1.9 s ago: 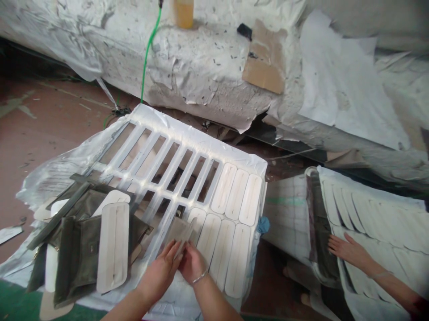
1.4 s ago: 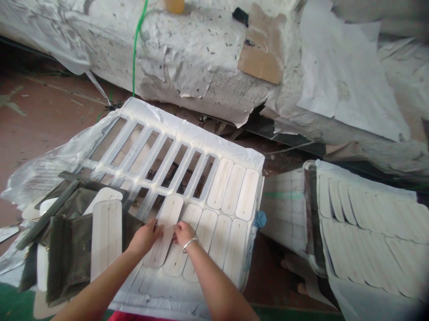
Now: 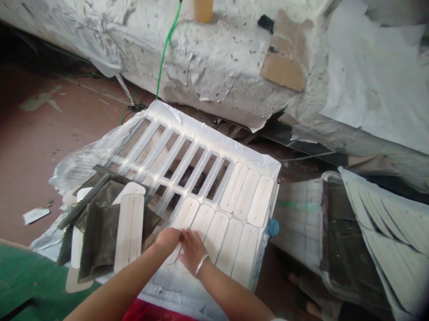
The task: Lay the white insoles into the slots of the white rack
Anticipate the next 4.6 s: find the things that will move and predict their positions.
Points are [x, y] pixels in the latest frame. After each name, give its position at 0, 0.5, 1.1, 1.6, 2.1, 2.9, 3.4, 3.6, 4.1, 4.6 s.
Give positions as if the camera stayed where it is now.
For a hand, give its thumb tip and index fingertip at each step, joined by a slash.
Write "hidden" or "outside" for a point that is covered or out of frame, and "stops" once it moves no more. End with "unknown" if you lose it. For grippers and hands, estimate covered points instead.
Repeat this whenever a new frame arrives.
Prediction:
white insole with olive fabric backing: [129, 232] [136, 235] [223, 202] [243, 179] [236, 179] [240, 177] [238, 179] [237, 178] [239, 177] [244, 176]
left hand: [180, 241]/[176, 242] [125, 232]/[118, 237] [203, 210]/[206, 198] [230, 182]/[224, 187] [220, 183]/[217, 188] stops
right hand: [177, 256]/[180, 235] [148, 254]/[150, 236] [217, 219]/[217, 207] [233, 192]/[229, 189] [228, 188]/[227, 192] [241, 181]/[239, 179] [234, 160]/[235, 157] [237, 161]/[237, 159] [237, 159]/[235, 158] [228, 176]/[234, 167]

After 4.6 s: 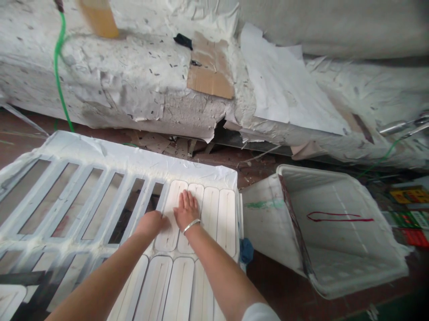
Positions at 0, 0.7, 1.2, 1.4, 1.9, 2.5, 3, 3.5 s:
white insole with olive fabric backing: [172, 217] [138, 212] stops
white insole with olive fabric backing: [9, 301] outside [101, 286] [150, 244] [154, 213] [151, 213] [151, 214] [155, 211]
left hand: [164, 217]/[161, 225] outside outside/[59, 294] [129, 241]/[141, 235] [142, 214]/[132, 218] [144, 211]/[133, 219] [145, 213]/[134, 221] [145, 213]/[139, 216]
right hand: [175, 206]/[181, 191] [118, 287]/[127, 264] outside/[64, 294] [144, 235]/[138, 233] [147, 210]/[156, 216] [170, 207]/[170, 209] [168, 202]/[168, 201] [150, 224]/[155, 204]

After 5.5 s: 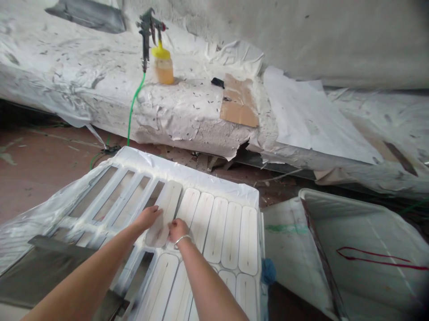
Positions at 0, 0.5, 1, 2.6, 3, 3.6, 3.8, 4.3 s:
white insole with olive fabric backing: hidden hidden hidden outside outside [136, 211] [142, 203] [144, 205]
left hand: [162, 210]/[158, 217] [162, 211]/[153, 217] [161, 210]/[158, 214] outside [7, 320]/[17, 303] [134, 208]/[141, 205] [142, 203]/[146, 205] [142, 211]/[134, 215]
right hand: [168, 224]/[168, 226] [169, 225]/[168, 227] [169, 225]/[168, 228] [141, 240]/[150, 220] [13, 315]/[19, 296] [145, 202]/[147, 204] [149, 195]/[152, 199] [156, 200]/[159, 206]

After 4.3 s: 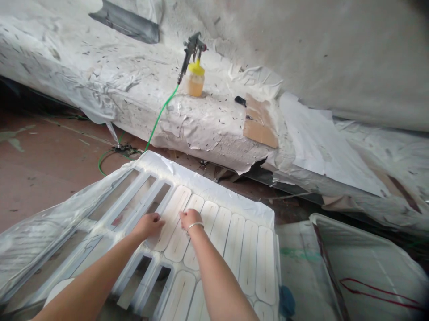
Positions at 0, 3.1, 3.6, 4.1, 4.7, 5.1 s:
white insole with olive fabric backing: hidden [160, 311] outside outside outside outside
left hand: [163, 222]/[155, 225] outside/[151, 295] outside/[151, 319] outside outside outside
right hand: [179, 211]/[181, 218] [167, 285]/[164, 288] [180, 286]/[175, 287] unknown

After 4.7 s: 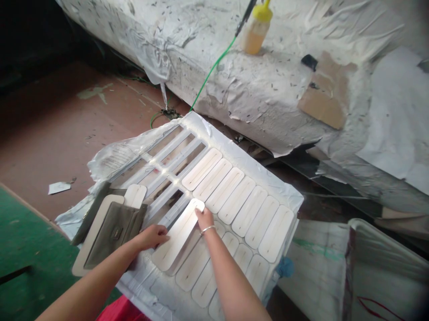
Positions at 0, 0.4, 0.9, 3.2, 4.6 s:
white insole with olive fabric backing: [178, 235] [175, 226] [175, 229] [154, 223] [154, 223]
white insole with olive fabric backing: [98, 234] [98, 234] [98, 234] [98, 234] [124, 254]
left hand: [167, 235]/[161, 238] [162, 231]/[159, 236] [160, 233]/[156, 238] [139, 227]/[139, 216] [126, 218]/[136, 220]
right hand: [194, 209]/[194, 210] [195, 204]/[198, 201] [195, 204]/[194, 203] unknown

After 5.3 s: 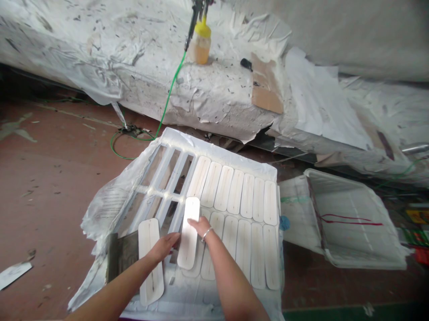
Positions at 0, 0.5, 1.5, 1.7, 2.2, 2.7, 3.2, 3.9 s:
white insole with olive fabric backing: [189, 233] [181, 236] [181, 236] hidden hidden hidden hidden hidden
white insole with olive fabric backing: [151, 261] [151, 261] [151, 261] [152, 259] [140, 267] [164, 241] [164, 219] [164, 228]
left hand: [180, 235]/[180, 236] [177, 238]/[170, 248] unknown
right hand: [187, 220]/[188, 222] [189, 219]/[192, 227] [180, 240]/[183, 222] [173, 272]/[174, 251] [148, 259]/[150, 260] [172, 228]/[173, 236] [169, 219]/[169, 223] [176, 220]/[176, 228]

